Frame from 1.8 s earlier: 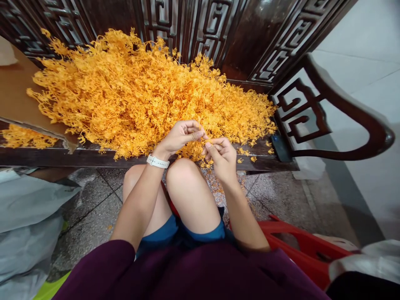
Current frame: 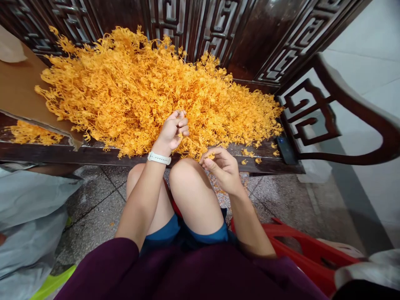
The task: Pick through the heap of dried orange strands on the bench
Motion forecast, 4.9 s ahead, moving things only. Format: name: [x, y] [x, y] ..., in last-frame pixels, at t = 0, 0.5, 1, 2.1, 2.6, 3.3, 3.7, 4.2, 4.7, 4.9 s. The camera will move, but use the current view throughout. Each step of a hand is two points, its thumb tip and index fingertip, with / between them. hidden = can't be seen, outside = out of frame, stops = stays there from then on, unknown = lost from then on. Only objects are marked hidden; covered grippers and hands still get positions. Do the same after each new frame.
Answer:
branched orange sprig: [188, 129] [198, 132] [179, 121] [205, 147] [194, 131] [196, 137] [193, 136] [188, 131] [192, 137] [191, 136]
left hand: [186, 113]/[185, 114] [204, 116]/[203, 122] [172, 99]/[174, 105] [208, 152]/[205, 150] [199, 118]/[199, 125] [206, 124]/[203, 126] [205, 117]/[206, 122] [187, 110]/[189, 114] [192, 112]/[198, 116] [190, 112]/[195, 118]
right hand: [205, 159]/[205, 157] [211, 171]/[208, 175] [197, 240]/[192, 245] [212, 144]/[213, 150] [197, 234]/[193, 238] [195, 146]/[195, 146] [190, 160]/[193, 163] [218, 198]/[213, 199] [192, 150]/[194, 141] [194, 141]/[195, 138]

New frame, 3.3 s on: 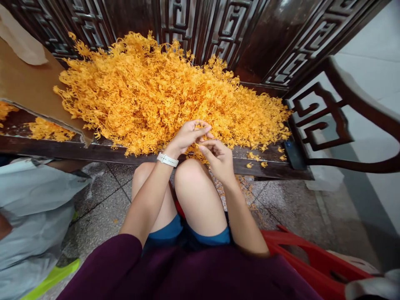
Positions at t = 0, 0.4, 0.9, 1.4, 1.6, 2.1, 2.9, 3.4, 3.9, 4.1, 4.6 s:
branched orange sprig: [201, 137] [198, 136] [194, 132] [198, 138] [196, 137] [186, 127] [199, 145] [208, 146] [215, 145] [215, 143] [214, 142]
left hand: [212, 126]/[208, 127] [211, 118]/[211, 123] [194, 111]/[195, 115] [198, 114]/[204, 118] [196, 114]/[202, 119] [180, 103]/[186, 113] [202, 113]/[212, 111] [212, 135]/[219, 122] [220, 135]/[218, 136] [212, 131]/[214, 128] [208, 137]/[212, 142]
right hand: [200, 147]/[200, 147] [195, 160]/[198, 163] [223, 198]/[218, 199] [197, 150]/[200, 142] [199, 142]/[201, 139] [180, 256]/[179, 259] [196, 152]/[198, 152] [208, 143]/[208, 147] [228, 136]/[227, 142] [225, 137]/[226, 145] [217, 144]/[225, 132]

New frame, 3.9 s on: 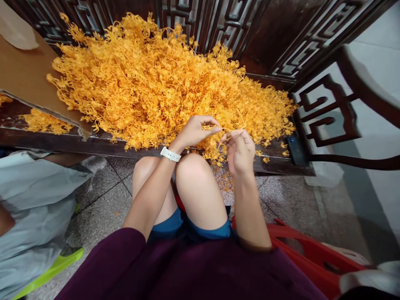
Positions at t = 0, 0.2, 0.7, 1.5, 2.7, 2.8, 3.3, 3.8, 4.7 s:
branched orange sprig: [219, 140] [219, 138] [218, 136] [214, 135] [203, 127] [206, 129] [201, 135] [191, 123] [208, 134]
left hand: [224, 129]/[222, 130] [216, 125]/[218, 121] [212, 131]/[216, 136] [223, 126]/[218, 127] [209, 108]/[207, 115] [214, 113]/[212, 120] [210, 114]/[202, 118] [192, 97]/[191, 107] [217, 117]/[210, 121]
right hand: [234, 130]/[231, 137] [230, 132]/[230, 140] [221, 138]/[230, 126] [219, 137]/[219, 136] [216, 138]/[204, 136] [221, 130]/[206, 134] [201, 145]/[207, 155] [190, 204]/[184, 206] [222, 144]/[221, 149]

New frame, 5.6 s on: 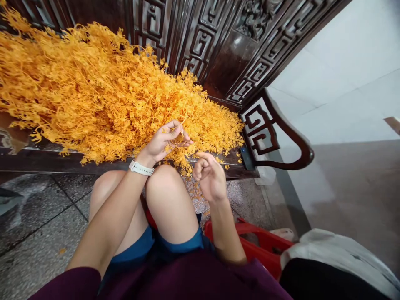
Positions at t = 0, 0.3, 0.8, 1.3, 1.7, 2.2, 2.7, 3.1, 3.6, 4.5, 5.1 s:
branched orange sprig: [181, 143] [185, 153] [174, 145] [168, 140] [175, 147] [178, 146] [165, 141] [174, 146] [168, 148] [168, 137] [179, 146]
left hand: [182, 128]/[180, 132] [188, 135]/[186, 140] [178, 131]/[173, 131] [171, 123]/[165, 124] [179, 127]/[176, 128] [179, 132]/[175, 132] [165, 118]/[163, 123] [172, 122]/[171, 127] [171, 123]/[166, 128] [170, 118]/[168, 122] [183, 128]/[179, 131]
right hand: [209, 155]/[200, 154] [192, 156]/[195, 154] [181, 167]/[183, 166] [181, 257]/[179, 265] [250, 170]/[228, 168] [200, 155]/[199, 158] [183, 257]/[166, 253] [205, 153]/[198, 151] [172, 165]/[170, 173] [211, 171]/[199, 170] [202, 155]/[201, 163]

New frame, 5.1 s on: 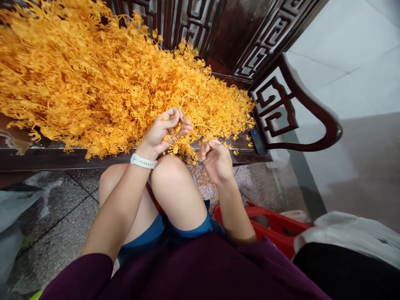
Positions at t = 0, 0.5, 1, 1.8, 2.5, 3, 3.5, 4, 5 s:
branched orange sprig: [181, 133] [177, 136] [154, 111] [180, 132] [170, 126] [181, 136] [156, 124] [175, 136] [209, 134]
left hand: [184, 112]/[180, 116] [175, 116]/[170, 116] [153, 93]/[152, 96] [177, 112]/[176, 113] [169, 103]/[170, 109] [191, 115]/[187, 120] [157, 99]/[155, 105] [177, 110]/[176, 115] [210, 93]/[209, 103]
right hand: [208, 141]/[208, 151] [190, 168]/[203, 176] [189, 189]/[201, 199] [200, 138]/[195, 134] [228, 137]/[215, 155] [180, 146]/[184, 151] [180, 226]/[177, 224] [182, 148]/[183, 140] [210, 142]/[206, 153]

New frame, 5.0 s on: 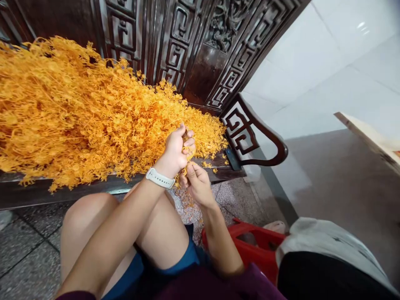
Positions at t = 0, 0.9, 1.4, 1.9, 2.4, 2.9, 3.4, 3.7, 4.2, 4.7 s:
branched orange sprig: [187, 156] [173, 142] [168, 145] [167, 142] [176, 150] [158, 137] [169, 146] [180, 158] [182, 157] [176, 159]
left hand: [186, 122]/[185, 130] [168, 116]/[173, 124] [158, 111]/[173, 124] [168, 121]/[168, 129] [185, 132]/[184, 141] [158, 115]/[164, 126] [167, 115]/[182, 129] [189, 139]/[202, 148] [193, 139]/[186, 152] [185, 126]/[184, 144]
right hand: [187, 164]/[186, 174] [203, 148]/[196, 149] [160, 180]/[159, 188] [209, 151]/[200, 156] [175, 157]/[175, 168] [158, 200]/[158, 202] [213, 160]/[199, 147] [176, 159]/[179, 156] [182, 169]/[184, 176] [181, 166]/[184, 175]

